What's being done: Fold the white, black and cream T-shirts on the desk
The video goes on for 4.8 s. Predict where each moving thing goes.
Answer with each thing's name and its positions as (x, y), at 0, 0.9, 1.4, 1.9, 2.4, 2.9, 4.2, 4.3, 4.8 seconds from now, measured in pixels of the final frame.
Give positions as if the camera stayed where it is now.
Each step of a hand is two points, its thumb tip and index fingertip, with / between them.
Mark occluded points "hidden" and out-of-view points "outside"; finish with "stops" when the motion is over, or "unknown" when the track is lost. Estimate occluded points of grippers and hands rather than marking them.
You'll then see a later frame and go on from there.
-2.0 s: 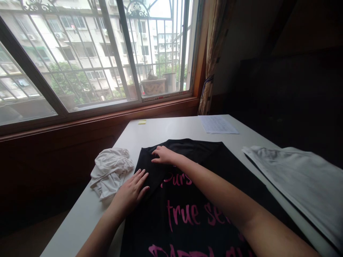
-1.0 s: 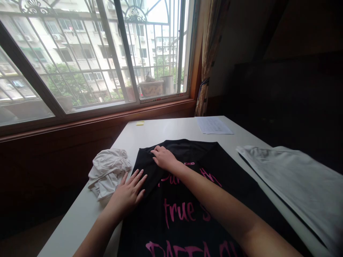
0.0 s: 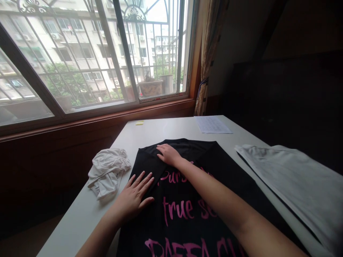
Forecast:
black T-shirt with pink lettering: (183, 207) (188, 201) (189, 201) (188, 203) (189, 203) (191, 205) (185, 187) (185, 187) (185, 191)
right hand: (158, 154)/(157, 148) (179, 152)/(176, 147) (179, 152)/(176, 148) (180, 152)/(177, 150) (180, 152)/(177, 151) (184, 147)/(181, 147) (215, 132)/(216, 127) (214, 131)/(214, 125) (214, 142)/(218, 134)

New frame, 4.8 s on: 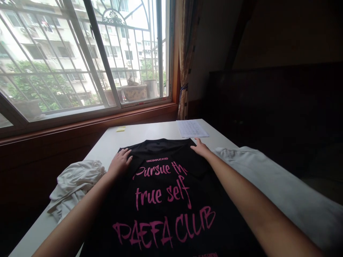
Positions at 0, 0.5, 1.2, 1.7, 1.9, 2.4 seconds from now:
black T-shirt with pink lettering: (163, 200) (165, 214) (173, 233) (165, 229) (161, 230) (157, 219)
left hand: (132, 157)/(132, 151) (135, 192)/(137, 177) (126, 241)/(135, 219) outside/(182, 252) outside outside
right hand: (192, 146)/(196, 139) (206, 175)/(206, 161) outside/(241, 244) (216, 226)/(198, 220) (201, 223)/(188, 218) (202, 170)/(196, 167)

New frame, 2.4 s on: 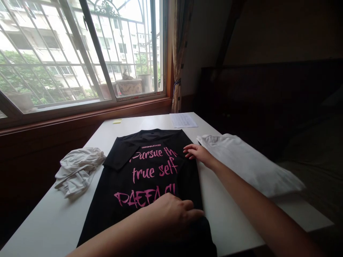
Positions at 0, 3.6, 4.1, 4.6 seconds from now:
black T-shirt with pink lettering: (150, 186) (120, 197) (145, 196) (180, 188)
right hand: (188, 151)/(184, 149) (149, 246)/(150, 238) (182, 194)/(185, 192) (220, 173)/(215, 168)

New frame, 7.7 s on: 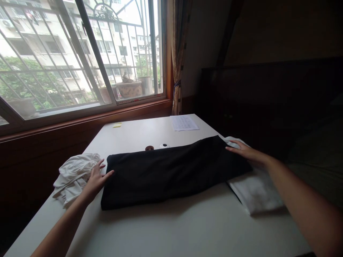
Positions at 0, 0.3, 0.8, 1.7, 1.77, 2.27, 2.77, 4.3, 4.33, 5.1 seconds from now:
black T-shirt with pink lettering: (173, 171) (175, 171) (176, 173) (178, 172) (178, 172) (179, 173) (178, 173) (172, 157) (172, 157) (176, 172)
left hand: (114, 169)/(104, 159) (112, 185)/(107, 170) (111, 189)/(107, 177) (118, 190)/(124, 184) (118, 188)/(124, 181) (117, 194)/(125, 191) (137, 203)/(143, 195) (110, 135)/(113, 131) (109, 137)/(112, 132) (105, 200)/(115, 192)

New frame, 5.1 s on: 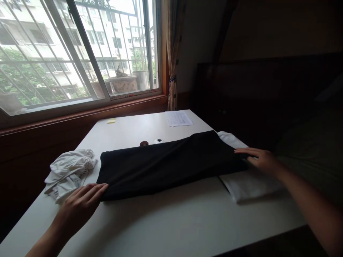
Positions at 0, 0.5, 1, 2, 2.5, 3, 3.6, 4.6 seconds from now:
black T-shirt with pink lettering: (169, 166) (171, 165) (173, 165) (170, 164) (169, 164) (167, 152) (166, 151) (169, 166)
left hand: (98, 194)/(108, 186) (99, 176)/(107, 170) (98, 172)/(105, 165) (97, 193)/(105, 188) (91, 186)/(102, 186) (106, 122)/(105, 121) (107, 117)/(106, 118) (96, 199)/(101, 192)
right hand: (244, 155)/(234, 154) (177, 180)/(174, 171) (157, 164)/(151, 165) (186, 174)/(176, 174) (237, 148)/(230, 148) (209, 107)/(205, 106) (208, 104)/(204, 103) (238, 169)/(234, 168)

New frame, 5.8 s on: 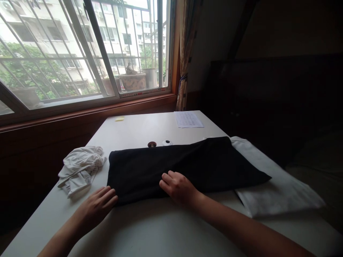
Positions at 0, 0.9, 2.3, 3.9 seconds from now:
left hand: (111, 198)/(115, 203) (113, 166)/(123, 160) (107, 196)/(120, 184) (134, 155)/(133, 148)
right hand: (168, 182)/(165, 186) (166, 159)/(165, 158) (169, 188)/(166, 190) (238, 153)/(240, 154)

